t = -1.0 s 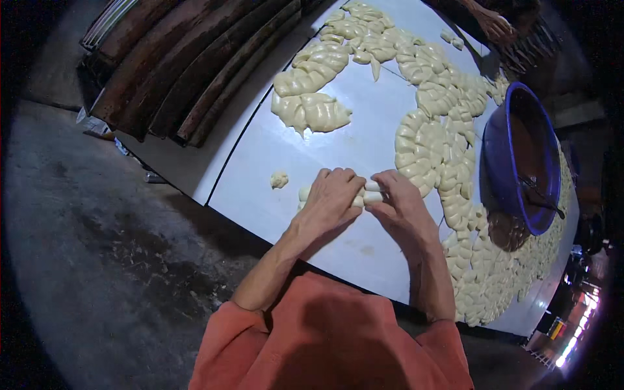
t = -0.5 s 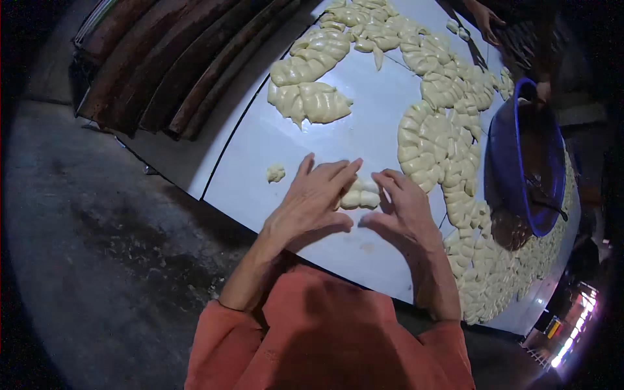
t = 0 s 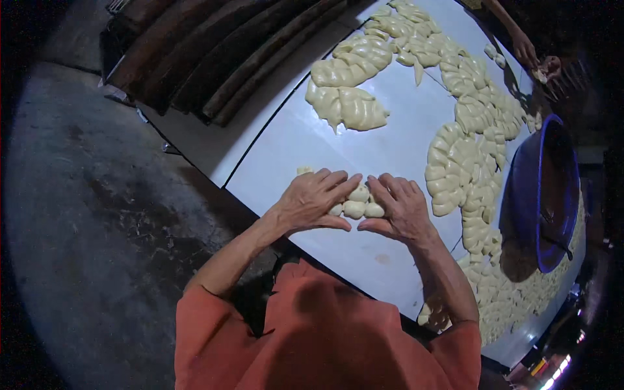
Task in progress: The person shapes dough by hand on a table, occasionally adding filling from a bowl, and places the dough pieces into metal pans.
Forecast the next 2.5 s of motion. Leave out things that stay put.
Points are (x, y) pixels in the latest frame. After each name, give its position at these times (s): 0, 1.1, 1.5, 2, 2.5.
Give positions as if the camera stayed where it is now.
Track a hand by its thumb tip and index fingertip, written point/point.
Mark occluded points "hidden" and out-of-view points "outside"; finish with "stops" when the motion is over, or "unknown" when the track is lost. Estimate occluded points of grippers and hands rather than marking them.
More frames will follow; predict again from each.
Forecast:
larger bunch of dough balls: (346, 202) (346, 214) (92, 109) outside outside
smaller bunch of dough balls: (374, 205) (393, 224) (347, 26) outside outside
left hand: (350, 229)/(359, 179) (342, 228)/(345, 207) (88, 130)/(102, 87) outside outside
right hand: (362, 227)/(372, 180) (386, 236)/(386, 218) (320, 77)/(330, 20) outside outside

